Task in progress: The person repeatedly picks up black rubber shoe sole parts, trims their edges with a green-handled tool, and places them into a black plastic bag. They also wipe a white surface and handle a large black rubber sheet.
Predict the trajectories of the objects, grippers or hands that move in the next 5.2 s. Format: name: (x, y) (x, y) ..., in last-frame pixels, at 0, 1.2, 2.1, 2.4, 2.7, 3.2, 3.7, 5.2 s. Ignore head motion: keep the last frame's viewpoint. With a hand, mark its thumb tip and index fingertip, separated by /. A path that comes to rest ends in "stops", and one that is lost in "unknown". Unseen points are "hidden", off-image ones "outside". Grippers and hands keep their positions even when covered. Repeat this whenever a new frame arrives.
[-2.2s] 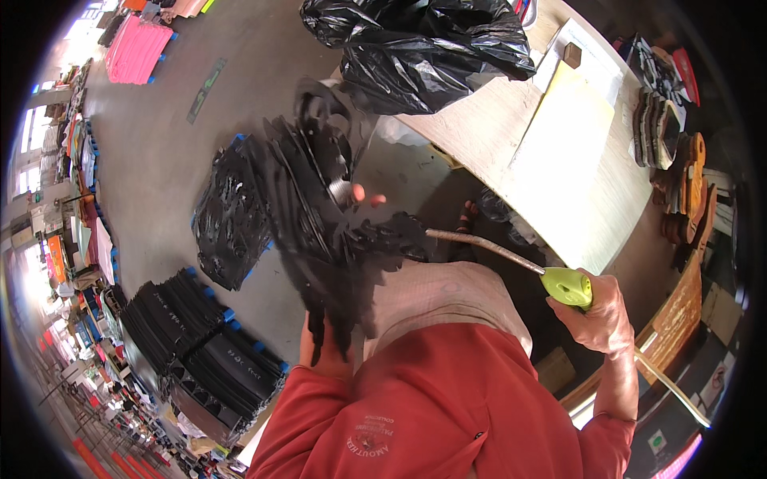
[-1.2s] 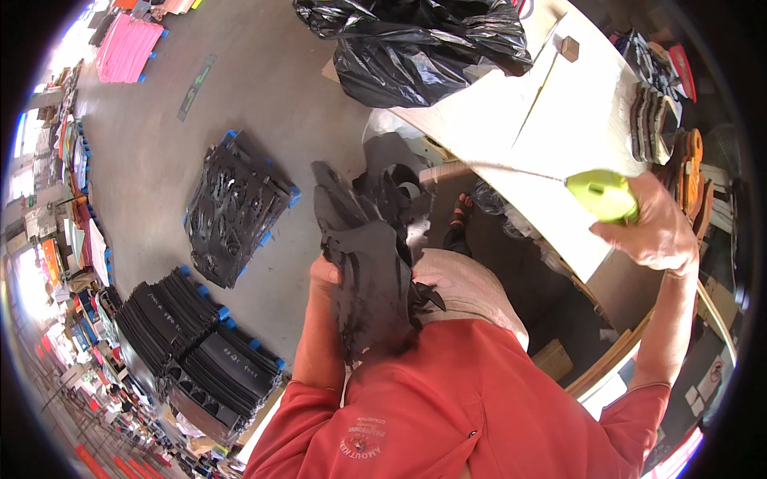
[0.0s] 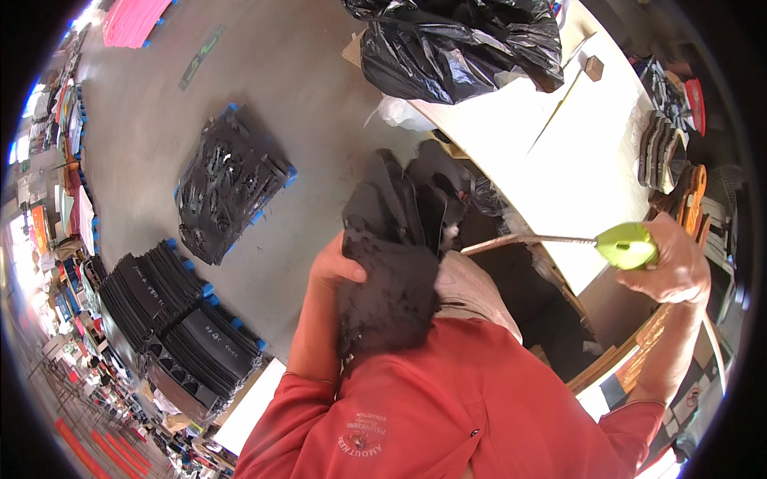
bundle of black die-cut shoe pieces: (395, 257) (371, 252) (429, 307) (431, 323) (431, 321) (434, 320) (452, 323) (441, 308)
green air blow gun with hose: (627, 245) (531, 317) (612, 240) (626, 256) (623, 268) (639, 247) (644, 285) (644, 285)
left hand: (356, 280)/(382, 228) (342, 244)/(385, 222) (397, 335)/(429, 266) (403, 345)/(437, 275) (403, 345)/(436, 272) (401, 351)/(432, 271) (416, 365)/(467, 287) (411, 348)/(452, 268)
right hand: (623, 277)/(606, 245) (541, 334)/(549, 325) (624, 288)/(607, 254) (632, 312)/(623, 278) (627, 313)/(619, 283) (625, 281)/(618, 247) (507, 329)/(508, 315) (547, 253)/(546, 230)

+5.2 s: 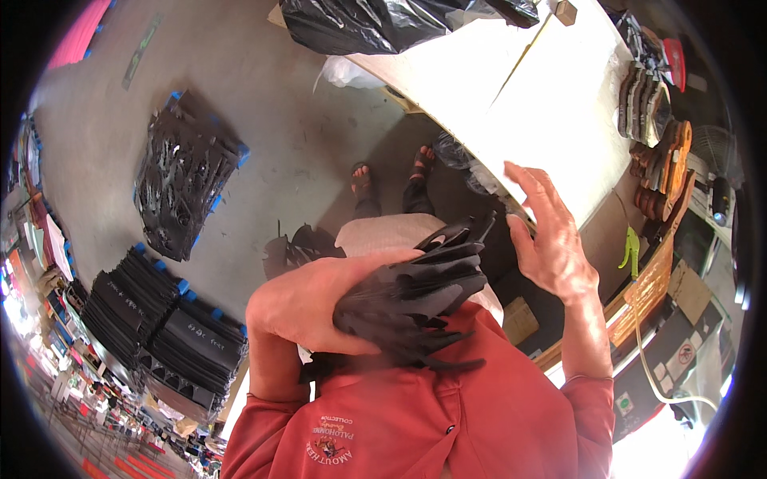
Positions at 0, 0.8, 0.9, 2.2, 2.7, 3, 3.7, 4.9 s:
bundle of black die-cut shoe pieces: (401, 299) (375, 253) (374, 245) (408, 295) (399, 293) (369, 260) (309, 206) (342, 218)
green air blow gun with hose: (630, 249) (630, 249) (630, 249) (599, 250) (591, 257) (577, 245) (537, 260) (548, 251)
left hand: (373, 347)/(410, 250) (335, 286)/(354, 209) (330, 287)/(348, 207) (392, 326)/(423, 231) (376, 320)/(403, 233) (338, 281)/(360, 214) (255, 195)/(312, 159) (291, 219)/(361, 192)
right hand: (525, 218)/(522, 192) (611, 246)/(630, 235) (614, 254)/(634, 248) (594, 291)/(590, 252) (587, 300)/(584, 268) (573, 294)/(570, 266) (525, 299)/(530, 277) (541, 294)/(540, 270)

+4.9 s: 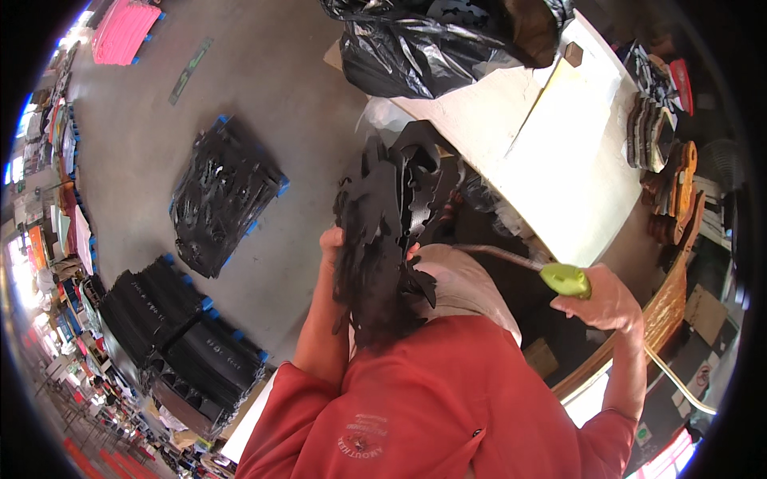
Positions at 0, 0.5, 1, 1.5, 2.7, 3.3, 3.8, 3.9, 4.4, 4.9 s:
bundle of black die-cut shoe pieces: (383, 234) (402, 233) (400, 231) (394, 205) (398, 152) (429, 64) (455, 48) (444, 39) (444, 9) outside
green air blow gun with hose: (566, 280) (659, 248) stops
black plastic bag: (443, 42) (443, 42) (443, 42) (443, 42) (443, 42) (443, 42) (420, 7) (417, 11) (422, 18) (440, 9)
left hand: (341, 228)/(401, 214) (358, 233)/(416, 208) (363, 227)/(395, 198) (373, 178)/(389, 154) (371, 199)/(380, 159) (413, 25)/(416, 34) outside (347, 4)/(342, 6) (324, 27)/(325, 24) (355, 39)/(350, 32)
right hand: (555, 305)/(554, 285) (467, 145)/(449, 133) (444, 176)/(443, 156) (437, 192)/(433, 157) (382, 243)/(398, 177) (443, 81)/(430, 54) (488, 34)/(465, 35) (496, 25)/(470, 30) outside outside

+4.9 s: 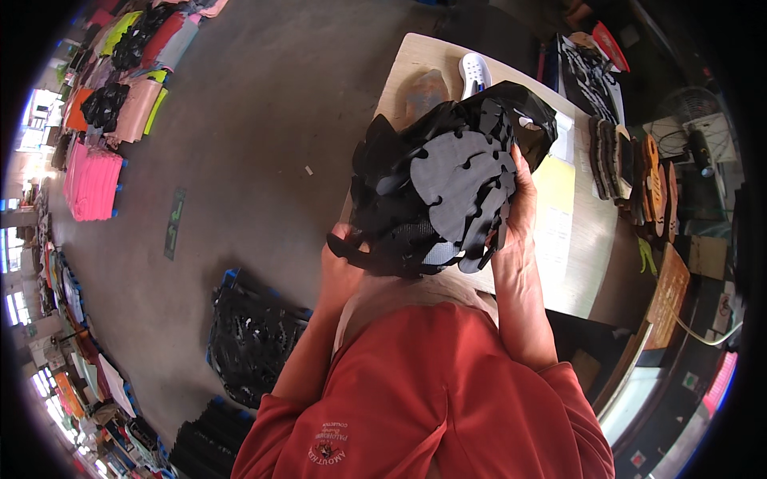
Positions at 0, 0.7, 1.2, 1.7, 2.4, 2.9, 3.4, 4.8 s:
bundle of black die-cut shoe pieces: (441, 192) (450, 212) (455, 215) (453, 190) (441, 201) (441, 198) hidden hidden
black plastic bag: (413, 162) (403, 175) (407, 185) (406, 190) (407, 196) (417, 207) (439, 185) (430, 169)
left hand: (363, 242)/(355, 234) (324, 240)/(333, 226) (386, 288)/(377, 279) (406, 300)/(406, 284) (363, 280)/(357, 265) (334, 272)/(326, 264) (317, 253)/(301, 272) (486, 228)/(481, 179)
right hand: (515, 150)/(492, 138) (509, 180)/(492, 169) (473, 184)/(475, 174) (467, 157)/(459, 154) (442, 189)/(448, 179) (501, 204)/(514, 195) (600, 71)/(589, 83) (531, 166)/(507, 142)

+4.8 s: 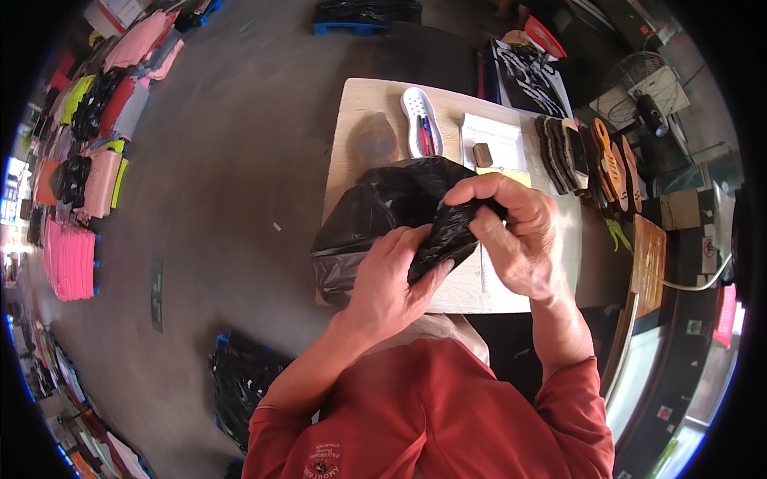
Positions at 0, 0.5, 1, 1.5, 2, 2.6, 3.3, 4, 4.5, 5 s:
green air blow gun with hose: (616, 232) (616, 232) (616, 232) (616, 232) (616, 232) (616, 232) (616, 232) (633, 264) (648, 409) (620, 468)
black plastic bag: (389, 222) (408, 226) (435, 231) (442, 240) (385, 231) hidden hidden hidden hidden hidden
left hand: (448, 272)/(435, 231) (382, 209)/(396, 214) (378, 235)/(397, 226) (400, 206)/(395, 195) (376, 180)/(376, 171) (562, 301)/(572, 285) (610, 232)/(625, 210) (664, 234)/(648, 245) (676, 392)/(658, 405) (623, 395)/(632, 387)
right hand: (476, 215)/(451, 200) (465, 259)/(464, 224) (428, 313)/(428, 274) (482, 313)/(479, 298) (466, 331)/(469, 320) (504, 388)/(512, 377) (532, 438)/(536, 435) (615, 375)/(619, 370) (642, 410)/(640, 398) (616, 472)/(623, 466)

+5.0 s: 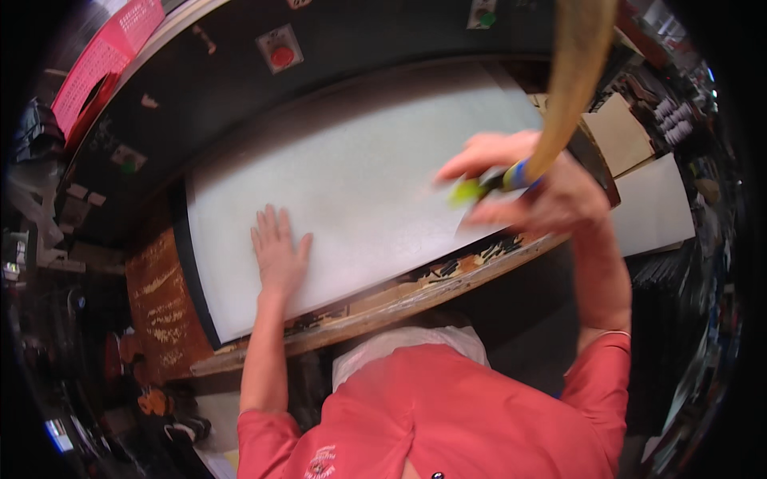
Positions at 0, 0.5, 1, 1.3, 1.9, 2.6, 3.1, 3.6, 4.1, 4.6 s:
green air blow gun with hose: (470, 190) (482, 142) (473, 116) (491, 124) (335, 122) (576, 157) (538, 235) (332, 161) (471, 86) (545, 193)
left hand: (303, 231)/(283, 204) (325, 216)/(307, 186) (306, 165)/(291, 148) (323, 145)/(303, 140) (267, 214)/(249, 192) (262, 227)/(240, 200) (317, 275)/(306, 239) (267, 283)/(241, 258) (269, 287)/(241, 257) (269, 270)/(247, 237)
right hand: (482, 219)/(458, 183) (508, 89)/(498, 110) (503, 68)/(492, 86) (531, 78)/(518, 102) (357, 68)/(359, 94) (582, 110)/(580, 134) (589, 197)/(584, 223) (350, 116)/(356, 133) (466, 41)/(474, 58) (552, 140)/(556, 164)

